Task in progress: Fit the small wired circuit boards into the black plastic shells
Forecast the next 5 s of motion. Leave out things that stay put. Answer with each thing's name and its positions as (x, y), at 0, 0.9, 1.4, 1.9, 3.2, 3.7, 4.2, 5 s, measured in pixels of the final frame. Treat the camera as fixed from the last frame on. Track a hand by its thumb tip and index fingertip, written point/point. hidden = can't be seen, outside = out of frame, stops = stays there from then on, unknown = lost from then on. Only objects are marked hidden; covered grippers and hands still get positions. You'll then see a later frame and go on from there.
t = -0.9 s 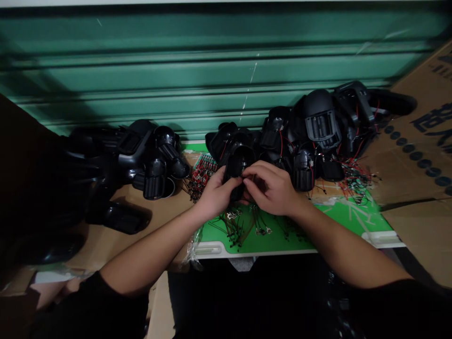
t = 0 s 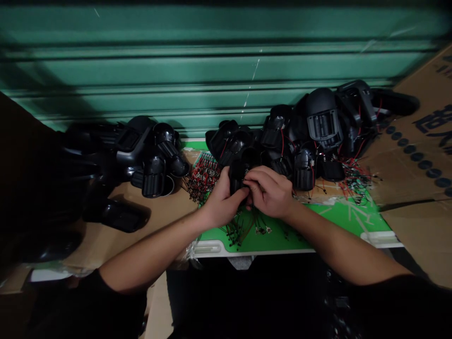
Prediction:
black plastic shell: (239, 176) (238, 174) (238, 170) (240, 168) (243, 134) (250, 137) (250, 136) (252, 133)
black plastic shell: (153, 176) (153, 176) (153, 176) (153, 176) (153, 176) (153, 176) (136, 176) (235, 161)
left hand: (255, 189)/(242, 177) (246, 183)/(241, 172) (242, 177)/(238, 180) (251, 176)/(245, 174) (236, 166)/(232, 136) (196, 155)/(186, 145) (174, 162)/(168, 142) (240, 173)/(240, 142)
right hand: (249, 181)/(244, 181) (247, 180)/(242, 176) (246, 185)/(240, 183) (253, 180)/(246, 176) (244, 167)/(239, 154) (251, 154)/(251, 134) (254, 160)/(258, 144) (233, 183)/(236, 165)

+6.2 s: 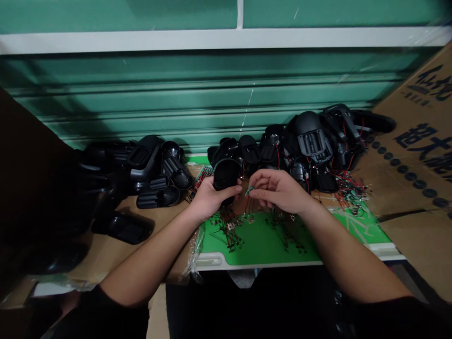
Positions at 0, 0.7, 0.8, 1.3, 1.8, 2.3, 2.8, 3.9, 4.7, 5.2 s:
black plastic shell: (227, 178) (225, 178) (225, 178) (229, 182) (215, 174) (209, 173) (210, 174) (210, 174) stops
small wired circuit board: (249, 191) (243, 183) (243, 184) (241, 190) (229, 179) (227, 173) (227, 172) (228, 173) (228, 173) (231, 175)
small wired circuit board: (249, 194) (245, 185) (245, 186) (245, 191) (249, 187) (253, 191) (269, 184) (253, 192) (256, 187) (250, 188)
left hand: (245, 190)/(241, 185) (242, 187)/(231, 193) (242, 187)/(231, 193) (240, 191)/(236, 196) (232, 178)/(228, 183) (228, 172)/(225, 176) (228, 172)/(226, 176) (229, 174)/(227, 177) (230, 175)/(228, 179) (232, 177)/(230, 180)
right hand: (249, 196)/(251, 190) (243, 187)/(249, 185) (243, 187)/(248, 185) (242, 191)/(247, 194) (246, 187)/(249, 190) (249, 189)/(253, 192) (262, 185)/(268, 186) (249, 194)/(251, 194) (251, 189)/(252, 189) (246, 193)/(248, 191)

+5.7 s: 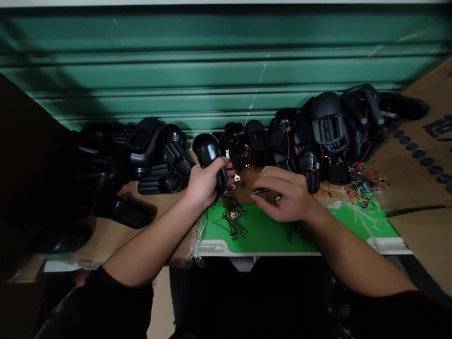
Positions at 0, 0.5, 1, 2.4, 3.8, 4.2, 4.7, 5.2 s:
black plastic shell: (210, 157) (212, 159) (208, 157) (207, 155) (228, 165) (222, 161) (216, 158) (225, 168)
small wired circuit board: (228, 156) (230, 156) (225, 153) (226, 152) (243, 172) (239, 169) (242, 168) (252, 171)
small wired circuit board: (257, 192) (255, 188) (251, 174) (269, 168) (253, 170) (261, 166) (265, 188) (269, 210)
left hand: (231, 159)/(229, 161) (232, 160)/(230, 160) (227, 157)/(226, 158) (229, 156)/(227, 157) (249, 174)/(245, 171) (244, 171)/(238, 165) (241, 169)/(236, 161) (253, 187)/(246, 179)
right hand: (255, 197)/(252, 193) (253, 193)/(251, 189) (254, 177)/(252, 177) (276, 153)/(274, 165) (253, 172)/(253, 177) (263, 165)/(264, 169) (259, 225)/(247, 213) (259, 162)/(250, 167)

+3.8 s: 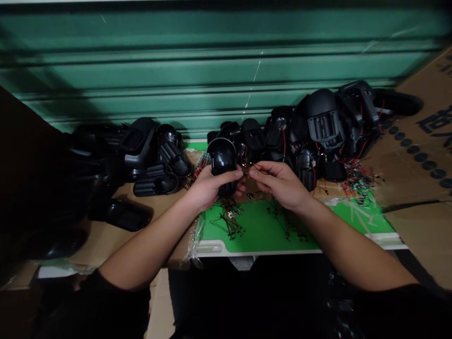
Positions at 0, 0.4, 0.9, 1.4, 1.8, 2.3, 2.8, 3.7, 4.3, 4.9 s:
black plastic shell: (223, 165) (217, 161) (210, 158) (220, 168) (223, 163) (237, 170) (239, 170) (243, 175) (233, 165) (228, 162)
small wired circuit board: (239, 171) (234, 169) (237, 168) (248, 171) (257, 168) (252, 171) (248, 173) (248, 183) (241, 172) (236, 168)
small wired circuit board: (248, 169) (256, 166) (260, 187) (265, 209) (265, 209) (265, 209) (265, 209) hidden hidden hidden
left hand: (245, 174)/(241, 171) (240, 171)/(234, 164) (237, 169)/(231, 161) (249, 187)/(242, 179) (238, 178)/(237, 165) (255, 187)/(251, 179) (258, 191)/(250, 181) (253, 196)/(250, 181) (246, 183)/(239, 174) (241, 179)/(236, 172)
right hand: (249, 172)/(249, 177) (258, 164)/(260, 168) (256, 225)/(243, 213) (255, 161)/(246, 167) (259, 166)/(256, 159) (252, 171)/(253, 163) (251, 172)/(248, 168) (246, 178)/(249, 168) (246, 180)/(252, 181) (242, 195)/(246, 198)

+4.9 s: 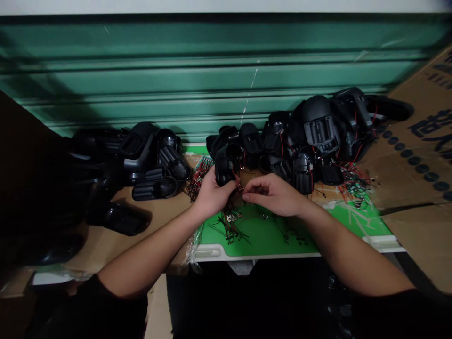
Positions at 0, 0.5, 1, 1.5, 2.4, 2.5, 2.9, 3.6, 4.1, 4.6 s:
black plastic shell: (227, 166) (226, 165) (224, 165) (224, 165) (230, 169) (231, 169) (235, 176) (239, 178) stops
small wired circuit board: (235, 172) (232, 168) (231, 167) (231, 167) (239, 173) (239, 174) (243, 176) stops
left hand: (240, 182)/(235, 176) (238, 180)/(236, 175) (242, 179)/(238, 173) (242, 180)/(237, 173) (244, 177)/(238, 178) (244, 177)/(238, 179) (242, 183)/(242, 181) (250, 184)/(248, 186) (252, 183)/(246, 182) (246, 183)/(246, 180)
right hand: (241, 199)/(245, 201) (237, 195)/(243, 200) (240, 191)/(245, 195) (242, 191)/(246, 195) (242, 192)/(243, 195) (240, 193)/(241, 196) (248, 182)/(247, 183) (249, 181)/(245, 182) stops

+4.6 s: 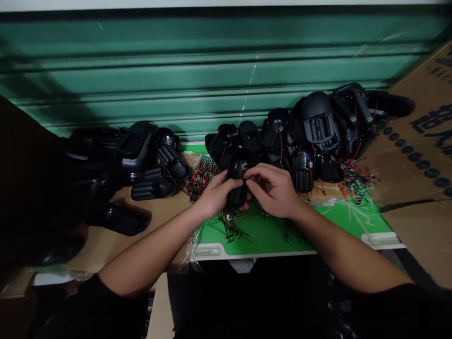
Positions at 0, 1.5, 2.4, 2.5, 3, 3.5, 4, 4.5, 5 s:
black plastic shell: (239, 177) (240, 183) (237, 175) (238, 174) (238, 173) (235, 173) (226, 171) (230, 167) (234, 150)
small wired circuit board: (244, 175) hidden (244, 172) (243, 171) (245, 170) (242, 170) (230, 163) hidden hidden
left hand: (245, 181)/(245, 179) (248, 197)/(244, 182) (244, 182)/(240, 180) (244, 181)/(239, 180) (248, 179)/(243, 175) (244, 176)/(239, 174) (234, 170)/(230, 170) (233, 167)/(231, 163) (238, 171)/(219, 149)
right hand: (249, 183)/(245, 180) (248, 188)/(242, 189) (249, 189)/(241, 185) (248, 189)/(240, 185) (251, 184)/(245, 179) (246, 186)/(245, 180) (239, 195)/(241, 182) (241, 193)/(235, 183) (245, 181)/(241, 165)

